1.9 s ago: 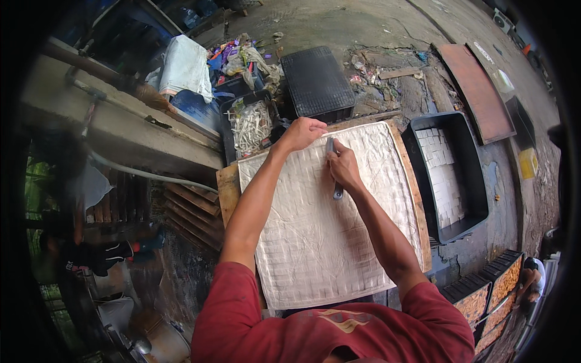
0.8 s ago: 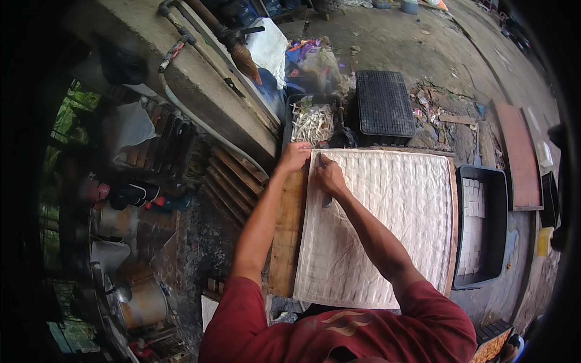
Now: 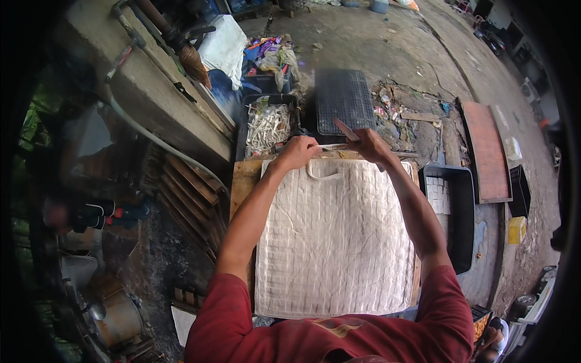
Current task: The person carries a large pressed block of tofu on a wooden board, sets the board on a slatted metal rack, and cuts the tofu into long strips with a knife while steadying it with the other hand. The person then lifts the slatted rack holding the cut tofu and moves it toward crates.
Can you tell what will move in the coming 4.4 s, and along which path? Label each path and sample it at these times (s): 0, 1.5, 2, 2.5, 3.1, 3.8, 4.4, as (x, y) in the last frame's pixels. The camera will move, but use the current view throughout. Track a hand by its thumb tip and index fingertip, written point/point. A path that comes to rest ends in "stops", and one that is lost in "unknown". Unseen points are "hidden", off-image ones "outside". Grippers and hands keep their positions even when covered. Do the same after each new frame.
metal knife: (352, 136) (405, 312) outside (354, 357) (374, 362) (452, 355) (421, 263)
slatted metal cutting rack: hidden (407, 275) (407, 275) (407, 275) (424, 291) (425, 319) (331, 244)
left hand: (319, 149)/(313, 149) (388, 171)/(375, 143) (409, 249)/(402, 220) (425, 295)/(432, 281) (410, 298)/(408, 292) unknown
right hand: (347, 145)/(351, 141) (400, 311)/(400, 305) outside (351, 359)/(351, 357) (372, 362)/(366, 361) (443, 358)/(438, 355) (403, 274)/(402, 273)

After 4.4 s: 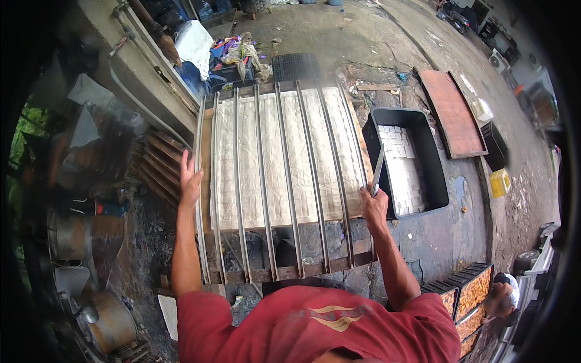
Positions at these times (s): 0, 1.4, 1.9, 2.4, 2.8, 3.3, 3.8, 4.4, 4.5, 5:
metal knife: (377, 176) (397, 195) (308, 267) (255, 183) (249, 99) (253, 197) (271, 97) (270, 244) (284, 224) (288, 92)
slatted metal cutting rack: (283, 172) (283, 166) (290, 153) (290, 153) (290, 159) (283, 162) (290, 167) (289, 163) (287, 163) (282, 161)
left hand: (201, 171)/(187, 149) (229, 240)/(217, 216) (264, 271)/(265, 244) (232, 165)/(242, 169) (241, 149)/(238, 132) (240, 144)/(240, 129) (257, 149)/(258, 131) (259, 147)/(259, 127) (259, 147)/(258, 127) (255, 146)/(252, 125)
right hand: (361, 190)/(361, 191) (383, 201)/(384, 193) (298, 284)/(294, 281) (233, 182)/(244, 164) (238, 99)/(241, 95) (246, 188)/(247, 190) (260, 94)/(262, 93) (261, 233)/(262, 233) (274, 221)/(275, 217) (276, 90)/(276, 88)

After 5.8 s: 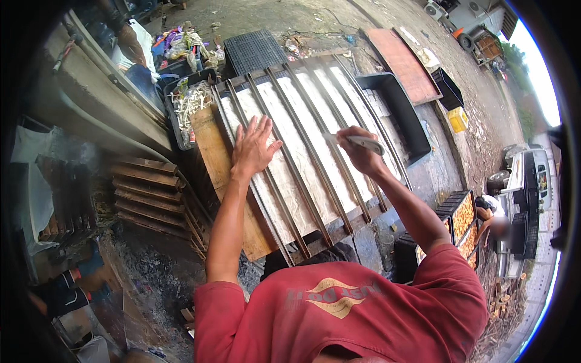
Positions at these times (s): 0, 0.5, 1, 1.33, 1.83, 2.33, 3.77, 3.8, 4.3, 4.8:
metal knife: (356, 141) (347, 125) (341, 81) (358, 115) (350, 73) (411, 188) (385, 99) (383, 98) (383, 100) (366, 90)
slatted metal cutting rack: (309, 150) (308, 151) (306, 154) (304, 151) (307, 148) (308, 143) (299, 147) (297, 147) (312, 159) (311, 159)
left hand: (280, 142)/(268, 119) (278, 143)/(267, 121) (279, 147)/(265, 124) (277, 145)/(264, 122) (275, 147)/(263, 124) (271, 142)/(259, 120) (233, 206)/(218, 202) (232, 204)/(216, 201) (255, 250)/(240, 258) (254, 250)/(239, 260)
right hand: (339, 138)/(339, 136) (333, 126)/(333, 124) (329, 75)/(327, 73) (344, 114)/(344, 113) (342, 73)/(341, 71) (396, 178)/(396, 177) (380, 108)/(378, 103) (379, 106)/(377, 102) (378, 106)/(375, 100) (366, 103)/(364, 98)

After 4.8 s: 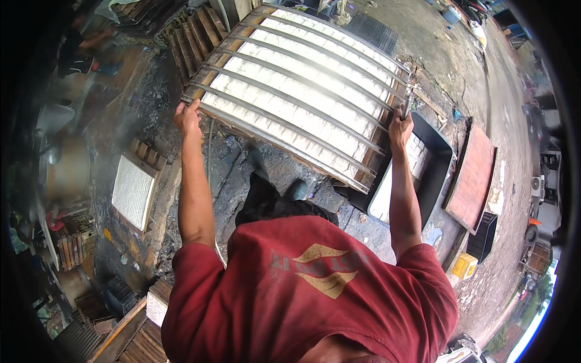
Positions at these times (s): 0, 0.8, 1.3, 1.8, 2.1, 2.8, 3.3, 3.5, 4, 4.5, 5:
metal knife: (408, 103) (244, 79) (342, 138) (246, 63) (311, 93) (287, 59) (328, 55) (273, 38) (374, 63) (368, 61) (299, 3)
slatted metal cutting rack: (304, 91) (276, 81) (280, 80) (282, 77) (279, 75) (290, 76) (291, 76) (291, 71) (292, 70) (299, 69) (293, 66)
left hand: (200, 98)/(188, 100) (210, 112)/(199, 112) (247, 101)/(231, 80) (260, 107)/(241, 84) (259, 108)/(243, 82) (269, 97)/(259, 71) (267, 97)/(256, 71) stops
right hand: (397, 109)/(401, 109) (230, 84)/(228, 82) (324, 138)/(321, 135) (237, 68)/(230, 66) (299, 98)/(295, 94) (273, 62)/(269, 62) (311, 57)/(308, 54) (260, 39)/(257, 39) (360, 68)/(359, 67) (354, 62)/(352, 62) (282, 9)/(280, 7)

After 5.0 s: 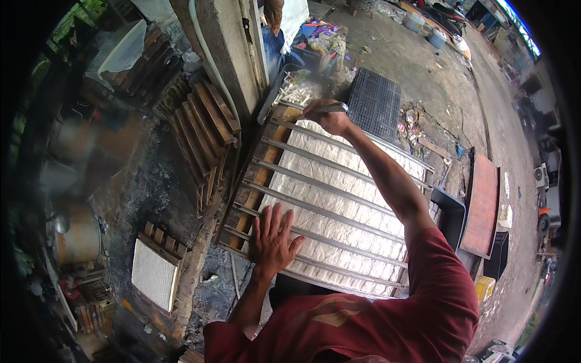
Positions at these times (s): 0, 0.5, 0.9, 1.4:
metal knife: (325, 109) (436, 166) (418, 200) (447, 246)
slatted metal cutting rack: (329, 200) (344, 199) (354, 195) (378, 212)
left hand: (304, 237)/(290, 211) (297, 227)/(284, 199) (251, 185)/(236, 167) (261, 150)/(264, 154)
right hand: (306, 118)/(303, 115) (421, 170)/(420, 170) (423, 206)/(423, 191) (445, 242)/(445, 237)

